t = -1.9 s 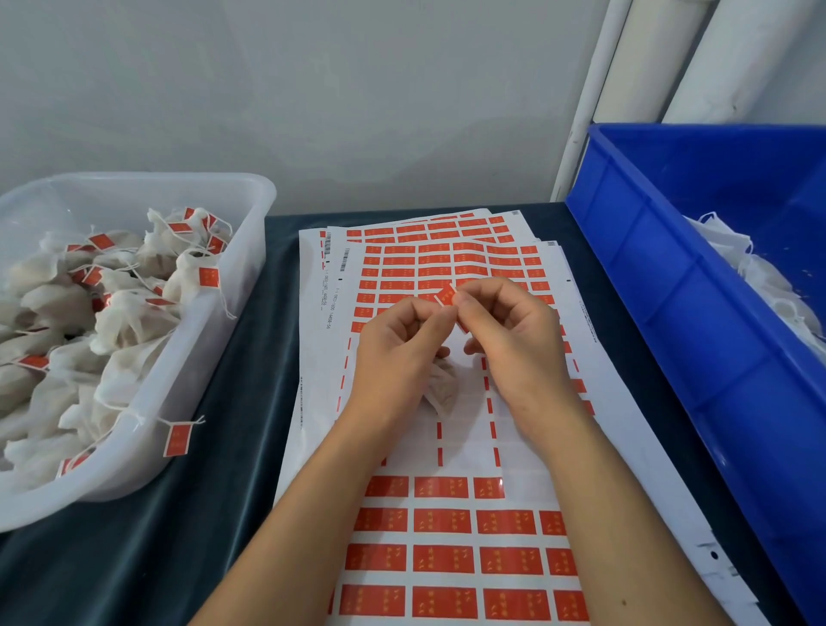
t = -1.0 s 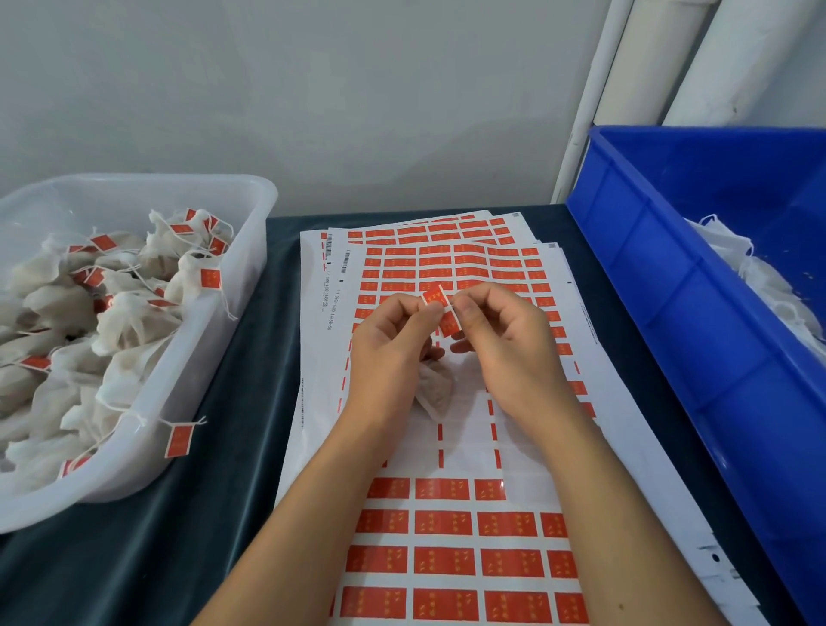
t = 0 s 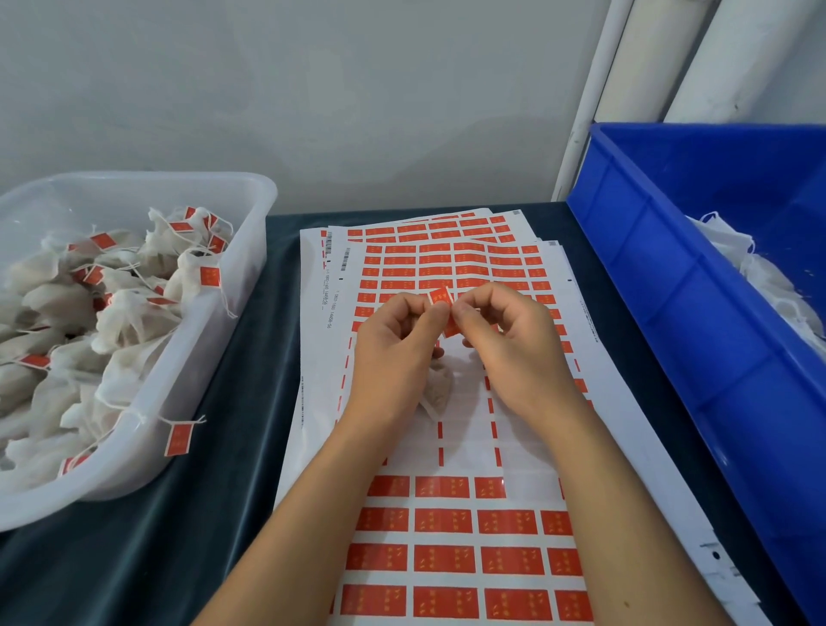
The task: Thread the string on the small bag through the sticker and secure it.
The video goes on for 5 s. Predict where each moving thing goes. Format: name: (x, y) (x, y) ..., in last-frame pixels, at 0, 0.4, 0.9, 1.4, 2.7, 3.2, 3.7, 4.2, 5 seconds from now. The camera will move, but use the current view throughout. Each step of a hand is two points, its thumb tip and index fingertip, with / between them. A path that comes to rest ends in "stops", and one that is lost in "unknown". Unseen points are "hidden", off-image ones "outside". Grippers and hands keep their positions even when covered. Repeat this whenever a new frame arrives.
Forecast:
small white drawstring bag: (436, 386) (433, 377) hidden hidden (411, 382) (412, 381) (410, 381) hidden hidden
red sticker label: (444, 306) (462, 304) (463, 306) (456, 307) (458, 320) (459, 322) (449, 322) (458, 326) (454, 333)
left hand: (438, 303)/(449, 319) (434, 308)/(423, 287) (458, 306)/(454, 289) (450, 306)/(450, 295) (447, 312)/(454, 314) (449, 313)/(455, 316) (440, 312)/(447, 320) (443, 310)/(449, 327) (442, 316)/(451, 326)
right hand: (454, 302)/(448, 309) (474, 294)/(468, 302) (468, 294)/(458, 299) (463, 300)/(467, 293) (470, 294)/(468, 293) (468, 294)/(467, 294) (453, 319)/(453, 294) (470, 304)/(456, 300) (458, 313)/(452, 321)

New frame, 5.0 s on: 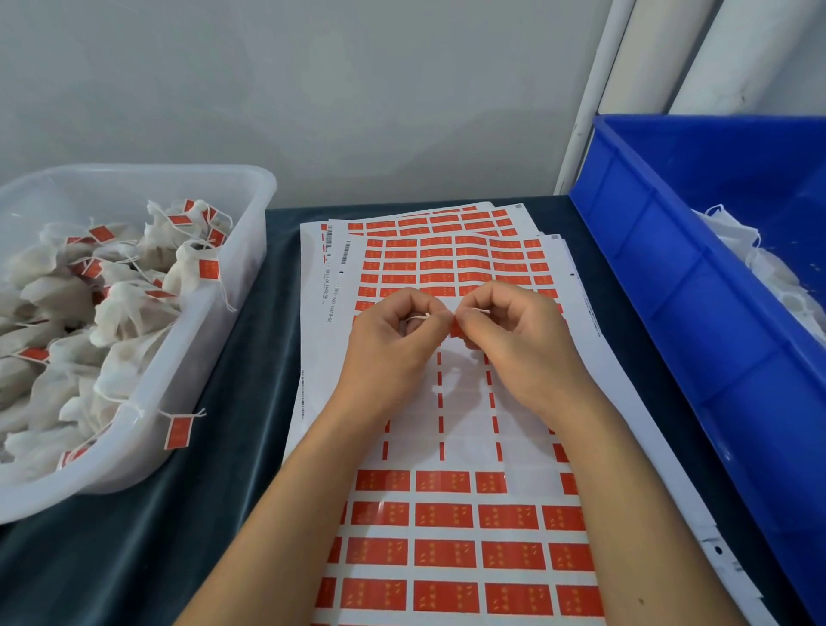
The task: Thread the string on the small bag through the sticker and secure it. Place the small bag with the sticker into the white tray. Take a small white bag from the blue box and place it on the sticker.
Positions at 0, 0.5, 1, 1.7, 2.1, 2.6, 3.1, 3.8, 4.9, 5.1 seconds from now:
small white drawstring bag: hidden hidden hidden hidden (453, 351) (436, 347) (247, 174) (210, 241) stops
red sticker label: (456, 327) (456, 326) (457, 313) (459, 316) (476, 292) (437, 293) hidden hidden (231, 228) (231, 228)
left hand: (444, 310)/(453, 320) (444, 308)/(454, 318) (456, 307)/(458, 326) (462, 313)/(453, 339) (441, 322)/(436, 329) (434, 305)/(431, 330) (186, 171)/(186, 186) (300, 260)/(308, 249) (532, 370)/(524, 336) (529, 362)/(518, 344)
right hand: (459, 307)/(454, 315) (459, 304)/(454, 312) (463, 299)/(459, 307) (462, 304)/(464, 311) (481, 282)/(484, 283) (432, 297)/(434, 293) (219, 257)/(197, 185) (324, 262)/(311, 261) (726, 207)/(708, 203) (721, 216)/(723, 197)

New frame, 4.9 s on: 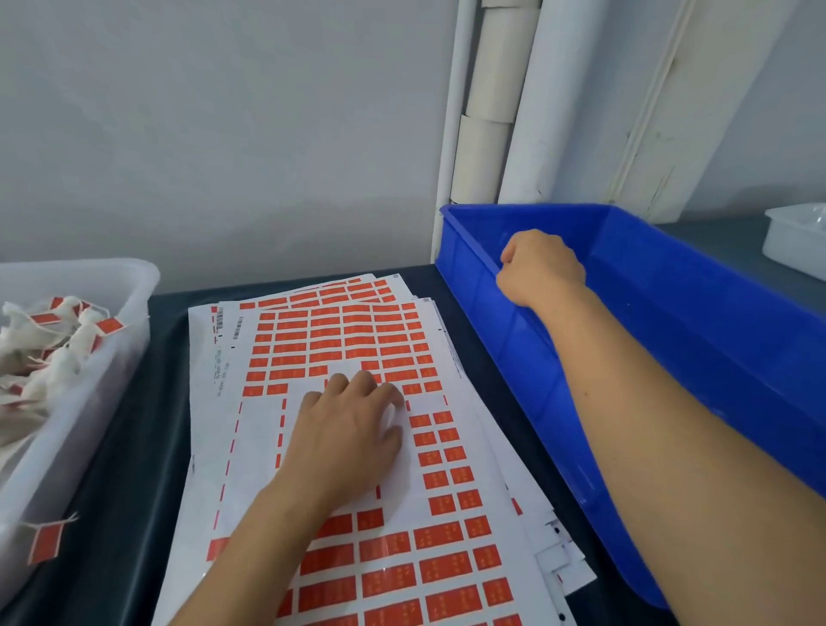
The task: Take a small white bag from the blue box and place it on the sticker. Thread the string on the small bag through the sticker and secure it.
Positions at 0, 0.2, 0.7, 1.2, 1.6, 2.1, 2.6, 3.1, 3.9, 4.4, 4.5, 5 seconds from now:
small white drawstring bag: hidden hidden (523, 284) (519, 263) (422, 228) (323, 380) (320, 384) (325, 388) stops
left hand: (408, 417)/(401, 388) (405, 410)/(398, 395) (401, 406)/(396, 395) (401, 406)/(396, 395) (363, 364)/(349, 343) (308, 358)/(311, 368) (299, 357)/(306, 369) stops
right hand: (524, 275)/(513, 273) (528, 280)/(528, 266) (527, 291)/(542, 277) (542, 250)/(545, 250) (432, 224)/(439, 216) (327, 353)/(324, 360) (343, 353)/(342, 323) (340, 357)/(339, 358) (346, 348)/(344, 339) (363, 340)/(356, 344) (363, 338)/(354, 340) (361, 345)/(354, 348)

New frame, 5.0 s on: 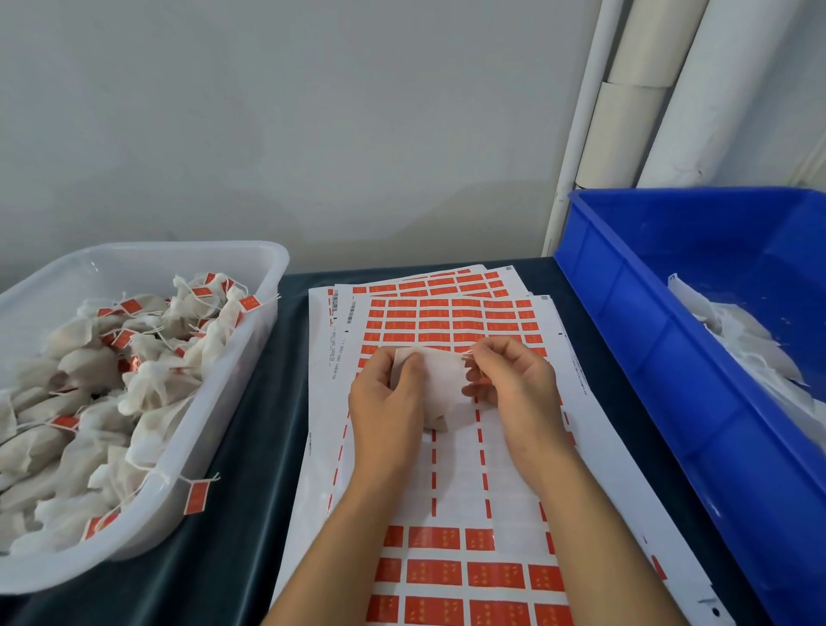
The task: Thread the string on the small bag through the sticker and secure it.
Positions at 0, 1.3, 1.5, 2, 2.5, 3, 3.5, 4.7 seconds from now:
small white drawstring bag: (441, 386) (457, 385) (456, 388) (478, 400) (443, 383) (452, 382) (468, 400) (426, 363)
left hand: (412, 352)/(420, 357) (464, 366)/(472, 382) (458, 370)/(465, 387) (491, 388)/(489, 427) (433, 357)/(458, 384) (444, 359)/(469, 376) (470, 374)/(472, 417) (429, 340)/(453, 362)
right hand: (478, 344)/(471, 346) (490, 338)/(488, 347) (499, 338)/(498, 344) (568, 336)/(564, 342) (537, 338)/(534, 320) (474, 346)/(469, 341) (504, 348)/(509, 348) (449, 365)/(448, 363)

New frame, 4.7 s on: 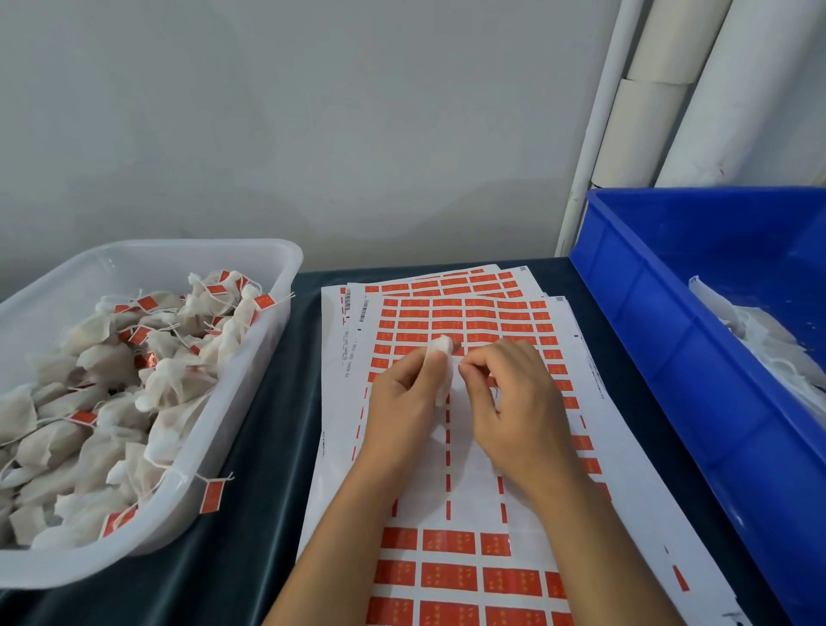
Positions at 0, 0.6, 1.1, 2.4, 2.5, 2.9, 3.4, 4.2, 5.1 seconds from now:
small white drawstring bag: (441, 364) (449, 386) (465, 386) (444, 379) (445, 379) (452, 374) (443, 368) (445, 377) (442, 376)
left hand: (445, 342)/(469, 364) (468, 374)/(472, 387) (473, 375)/(488, 380) (457, 366)/(467, 384) (460, 366)/(472, 384) (463, 357)/(477, 377) (451, 354)/(471, 376) (456, 370)/(467, 398) (451, 367)/(461, 396)
right hand: (464, 367)/(463, 364) (471, 359)/(466, 364) (482, 357)/(475, 357) (465, 365)/(468, 364) (467, 364)/(472, 364) (471, 360)/(476, 355) (452, 383)/(458, 362) (457, 383)/(466, 374) (456, 385)/(463, 371)

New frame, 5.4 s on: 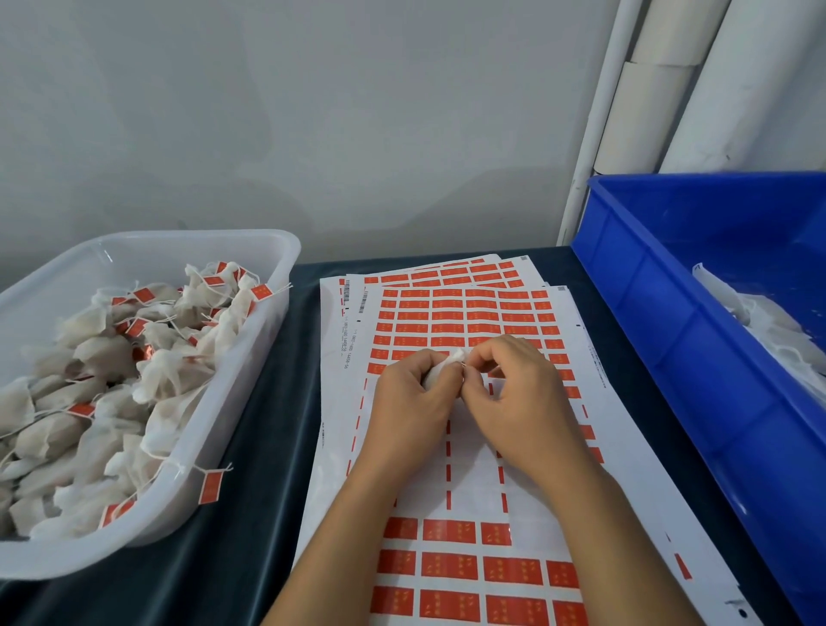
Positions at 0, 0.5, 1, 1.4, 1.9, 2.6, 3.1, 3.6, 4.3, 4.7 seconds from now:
small white drawstring bag: (444, 368) (447, 373) (454, 378) (461, 378) (468, 382) (453, 382) (460, 402) (465, 388) stops
left hand: (456, 361)/(465, 387) (461, 360)/(467, 383) (468, 369)/(466, 383) (463, 368)/(482, 373) (472, 369)/(476, 391) (454, 357)/(463, 371) (471, 354)/(479, 359) (489, 373)/(487, 360) (484, 377)/(490, 361) (480, 371)/(483, 381)
right hand: (459, 373)/(467, 368) (470, 364)/(466, 375) (476, 368)/(463, 389) (482, 356)/(464, 378) (509, 339)/(495, 353) (520, 329)/(515, 301) (468, 360)/(459, 326) (489, 357)/(495, 346) (499, 361)/(506, 354) (496, 351)/(504, 341)

